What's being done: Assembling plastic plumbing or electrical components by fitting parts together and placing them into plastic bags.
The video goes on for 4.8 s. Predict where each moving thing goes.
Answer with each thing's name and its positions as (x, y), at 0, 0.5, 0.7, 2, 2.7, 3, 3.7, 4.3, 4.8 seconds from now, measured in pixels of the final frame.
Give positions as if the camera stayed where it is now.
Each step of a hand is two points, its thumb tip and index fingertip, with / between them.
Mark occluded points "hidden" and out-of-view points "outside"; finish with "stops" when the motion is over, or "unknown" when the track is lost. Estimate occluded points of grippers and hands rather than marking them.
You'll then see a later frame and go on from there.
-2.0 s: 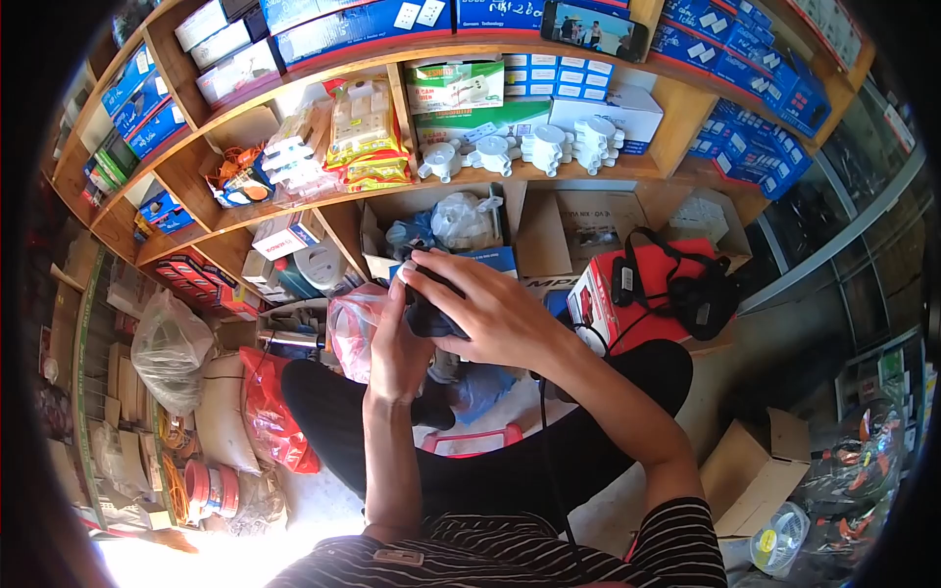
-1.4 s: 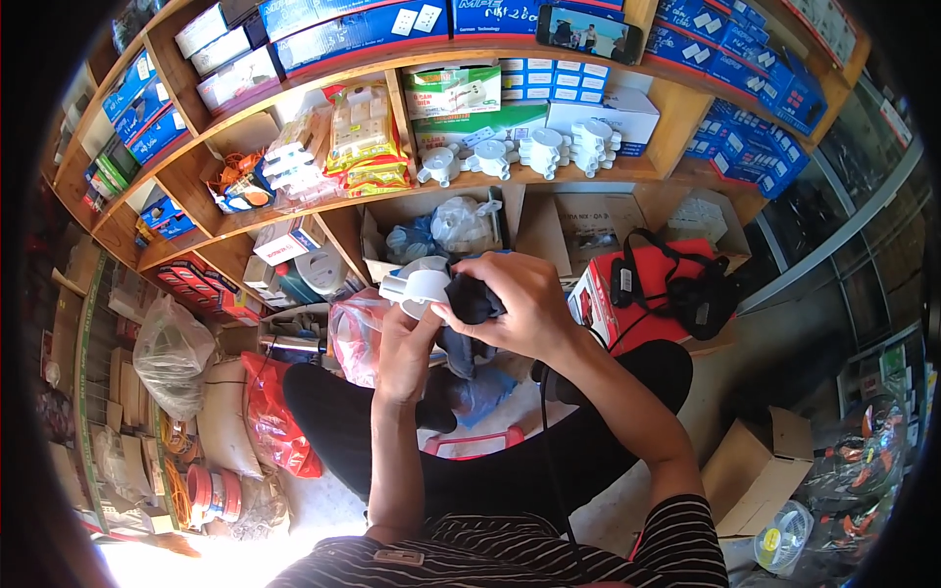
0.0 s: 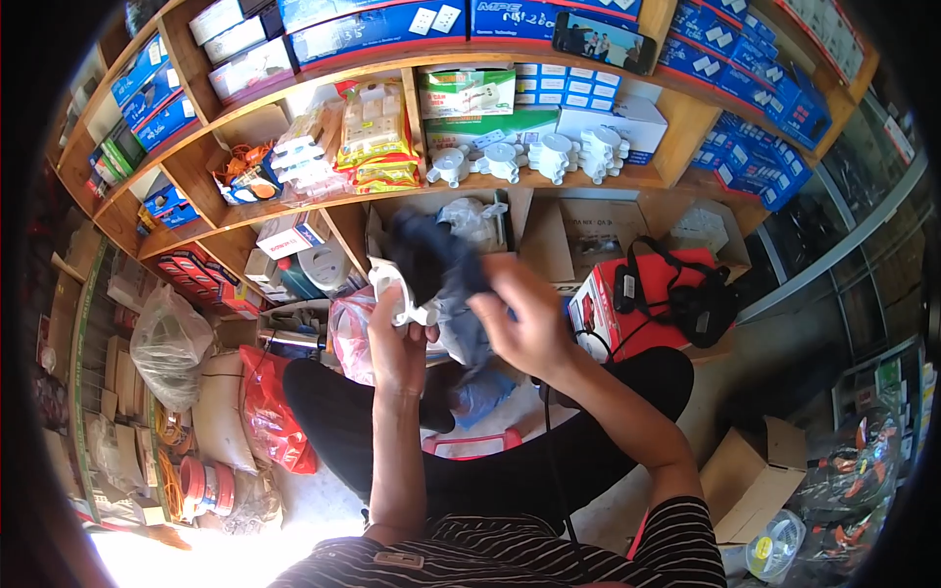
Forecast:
dark blue cloth: (441, 279) (416, 287) (385, 280) (478, 318) (467, 352) (469, 339) (455, 348) (461, 352) (458, 335)
white round junction box: (397, 294) (432, 339) (435, 338) (449, 331) (441, 371) (446, 359) (444, 367) (433, 366) (438, 325)
left hand: (390, 283)/(406, 282) (419, 307)/(433, 280) (379, 299)/(397, 267) (421, 298)/(461, 288) (435, 357)/(470, 313) (440, 340)/(470, 300) (418, 286)/(452, 299) (438, 292)/(450, 329) (412, 301)/(443, 280)
right hand: (477, 297)/(472, 273) (437, 331)/(429, 281) (423, 356)/(411, 303) (465, 289)/(477, 290) (437, 335)/(443, 311) (447, 364)/(435, 308) (437, 354)/(450, 327) (434, 355)/(453, 335) (432, 358)/(432, 294)

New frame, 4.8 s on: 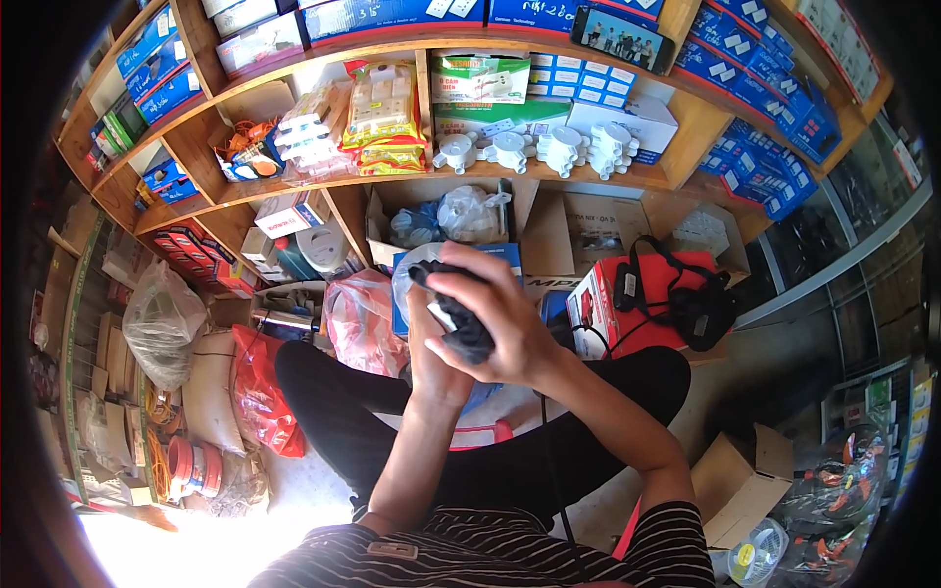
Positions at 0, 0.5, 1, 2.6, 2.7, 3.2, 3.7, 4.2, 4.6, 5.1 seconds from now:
dark blue cloth: (462, 323) (487, 298) (533, 295) (511, 277) (512, 277) (510, 268) (428, 308) (469, 296) (489, 295) (496, 270)
white round junction box: (440, 313) (453, 290) (495, 309) (457, 295) (459, 298) (446, 317) (460, 358) (429, 290) (440, 299) (483, 324)
left hand: (414, 287)/(447, 268) (412, 271)/(456, 254) (513, 352)/(482, 246) (440, 320)/(474, 269) (444, 327)/(469, 264) (417, 284)/(446, 286) (425, 298)/(447, 273) (371, 270)/(425, 257) (385, 307)/(434, 253) (479, 366)/(462, 272)
right hand: (433, 346)/(437, 280) (461, 303)/(474, 265) (515, 244)/(515, 260) (493, 270)/(498, 247) (490, 270)/(494, 252) (485, 275)/(482, 255) (450, 337)/(448, 268) (459, 312)/(478, 266) (467, 318)/(495, 251) (505, 240)/(509, 297)

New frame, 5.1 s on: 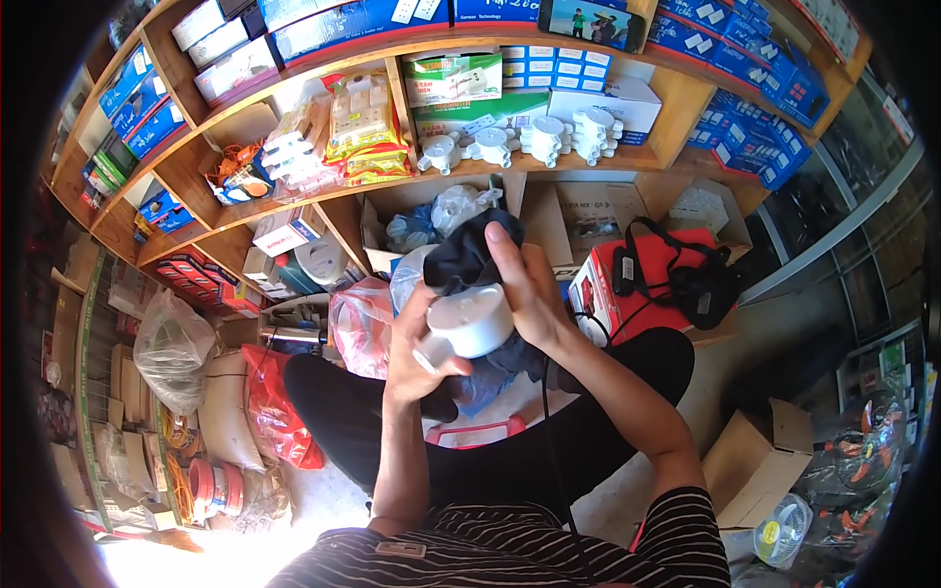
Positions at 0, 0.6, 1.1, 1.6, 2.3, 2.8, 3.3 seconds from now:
dark blue cloth: (478, 268) (444, 316) (417, 326) (432, 301) (479, 303) (451, 325) (463, 318)
white round junction box: (469, 322) (422, 304) (389, 291) (403, 271) (461, 254) (494, 132) (490, 140)
left hand: (467, 363)/(446, 273) (418, 285)/(447, 270) (389, 288)/(416, 269) (423, 291)/(425, 274) (436, 246)/(461, 235) (503, 143)/(491, 122) (468, 156)/(458, 142)
right hand: (483, 237)/(495, 293) (456, 289)/(448, 268) (466, 347)/(441, 264) (456, 314)/(437, 273) (482, 293)/(489, 286) (456, 327)/(463, 328) (473, 315)/(482, 322)

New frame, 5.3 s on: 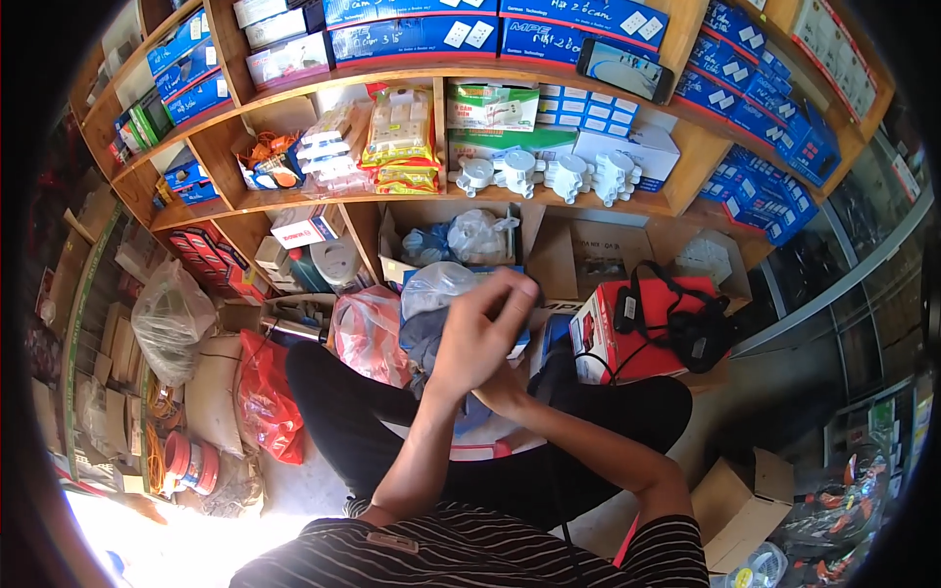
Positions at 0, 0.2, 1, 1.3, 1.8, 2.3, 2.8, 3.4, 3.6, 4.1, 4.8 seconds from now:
clear plastic bag of white fittings: (438, 293) (438, 293) (438, 293) (449, 318) (434, 309) (461, 297) (465, 311) (466, 310) (481, 322) (480, 318) (476, 316)
left hand: (514, 279)/(518, 281) (557, 347)/(552, 340) (448, 281)/(462, 287) (470, 353)/(464, 347) (477, 327)/(464, 314) (470, 289)/(463, 280) (446, 325)/(442, 305) (455, 324)/(451, 314) (516, 355)/(521, 353) (431, 312)/(430, 300) (428, 326)/(434, 312)

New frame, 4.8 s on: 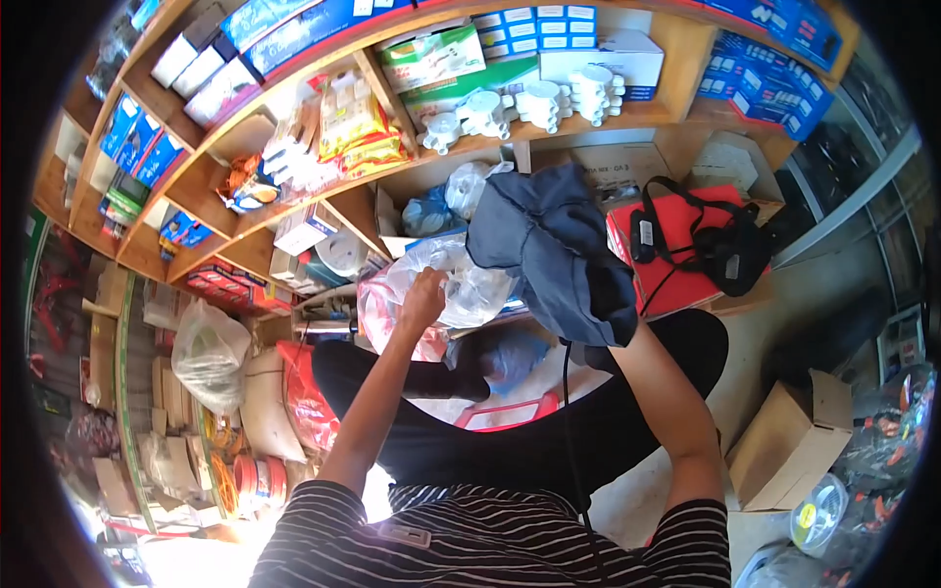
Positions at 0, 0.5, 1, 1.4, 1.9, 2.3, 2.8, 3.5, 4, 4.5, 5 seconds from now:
dark blue cloth: hidden (544, 254) (533, 266) (479, 276) (480, 281) (519, 223) (469, 249) (466, 275) (473, 248) (465, 263) (472, 270)
white round junction box: hidden (431, 264) (406, 260) (428, 230) (434, 232) (488, 284) (450, 278) (442, 278) (437, 249) (432, 270) (440, 295)
clear plastic bag of white fittings: (453, 281) (388, 277) stops
left hand: (443, 292)/(446, 276) (437, 274)/(424, 253) (389, 266)/(396, 250) (428, 252)/(444, 222) (416, 245)/(440, 214) (467, 255)/(505, 244) (412, 263)/(447, 238) (427, 258)/(445, 244) (473, 284)/(435, 216) (430, 287)/(456, 249) (418, 253)/(462, 266)

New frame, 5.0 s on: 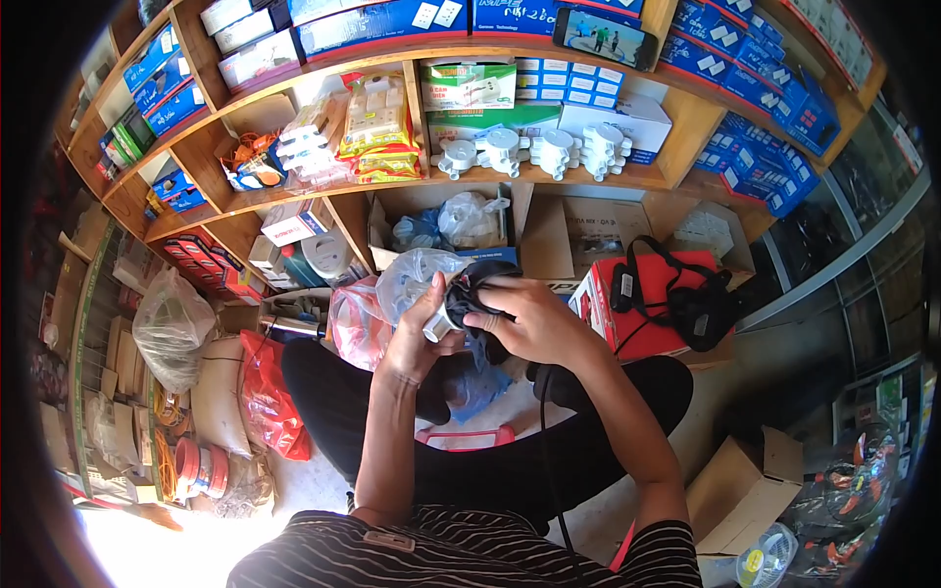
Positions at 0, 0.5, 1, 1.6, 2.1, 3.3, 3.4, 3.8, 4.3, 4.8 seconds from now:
dark blue cloth: (479, 294) (463, 288) (473, 277) (470, 301) (474, 292) (490, 278) (488, 276) (485, 268) (479, 281) (458, 306)
white round junction box: (443, 313) (430, 302) (424, 272) (431, 288) (442, 280) (442, 289) (447, 292) (437, 281) (437, 283) (427, 293)
left hand: (430, 270)/(466, 290) (410, 265)/(455, 275) (431, 301)/(421, 236) (437, 285)/(455, 264) (458, 274)/(458, 256) (440, 288)/(435, 245) (450, 323)/(434, 242) (450, 294)/(451, 261) (442, 287)/(457, 284) (417, 263)/(456, 301)
right hand: (467, 324)/(477, 309) (451, 326)/(460, 290) (460, 299)/(460, 279) (473, 332)/(476, 321) (449, 344)/(468, 277) (479, 304)/(490, 279) (483, 294)/(491, 267) (474, 299)/(486, 269) (450, 320)/(459, 289) (449, 347)/(461, 315)

